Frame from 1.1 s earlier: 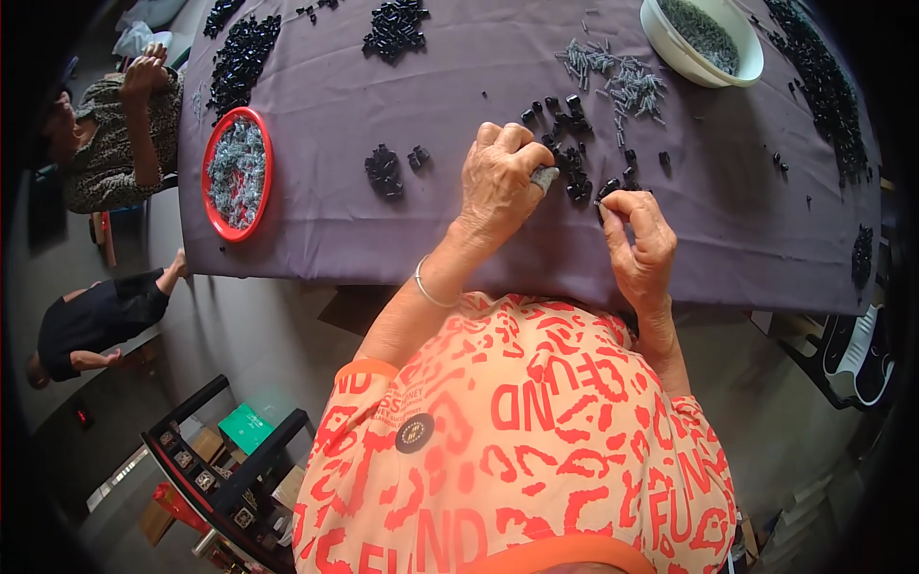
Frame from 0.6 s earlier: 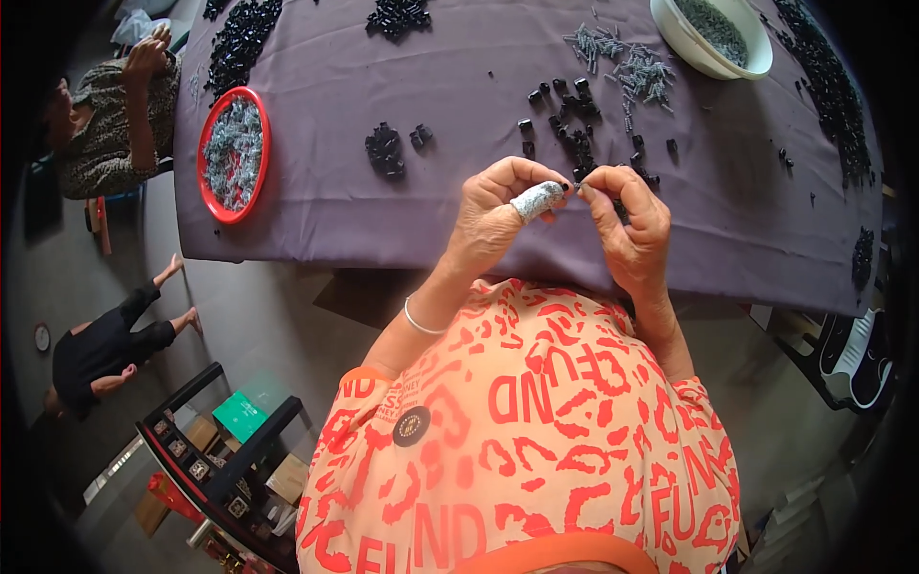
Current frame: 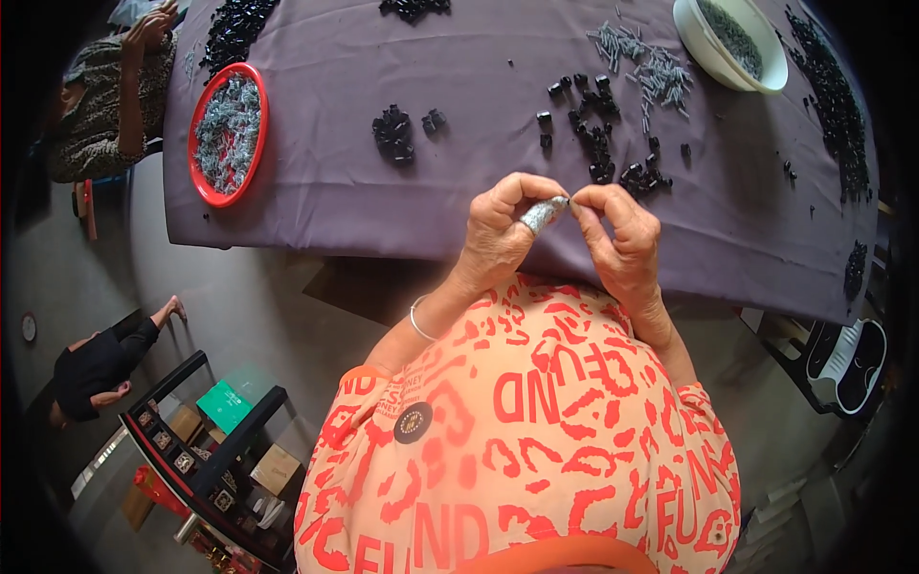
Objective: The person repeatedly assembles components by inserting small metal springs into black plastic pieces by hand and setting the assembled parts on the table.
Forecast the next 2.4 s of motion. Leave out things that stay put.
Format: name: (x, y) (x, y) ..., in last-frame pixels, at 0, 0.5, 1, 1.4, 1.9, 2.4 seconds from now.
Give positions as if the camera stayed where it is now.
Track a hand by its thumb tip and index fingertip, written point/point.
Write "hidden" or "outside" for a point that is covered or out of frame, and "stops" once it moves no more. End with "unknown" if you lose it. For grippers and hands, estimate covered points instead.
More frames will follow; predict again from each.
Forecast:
small black plastic piece: (564, 197) (555, 210) (534, 187) (523, 182) (526, 182) (551, 195)
small gray spring: (570, 201) (561, 207) (542, 186) (529, 181) (534, 181) (559, 195)
black plastic cap: (546, 141) (546, 141) (546, 141) (546, 144) (562, 168) (581, 193)
left hand: (556, 207)/(558, 195) (550, 213)/(552, 204) (526, 192)/(525, 185) (511, 186)/(512, 183) (515, 185)/(516, 183) (539, 201)/(538, 190)
right hand: (579, 206)/(582, 200) (568, 209)/(571, 206) (576, 173)/(581, 165) (557, 155)/(561, 141) (573, 179)/(571, 162) (591, 201)/(589, 180)

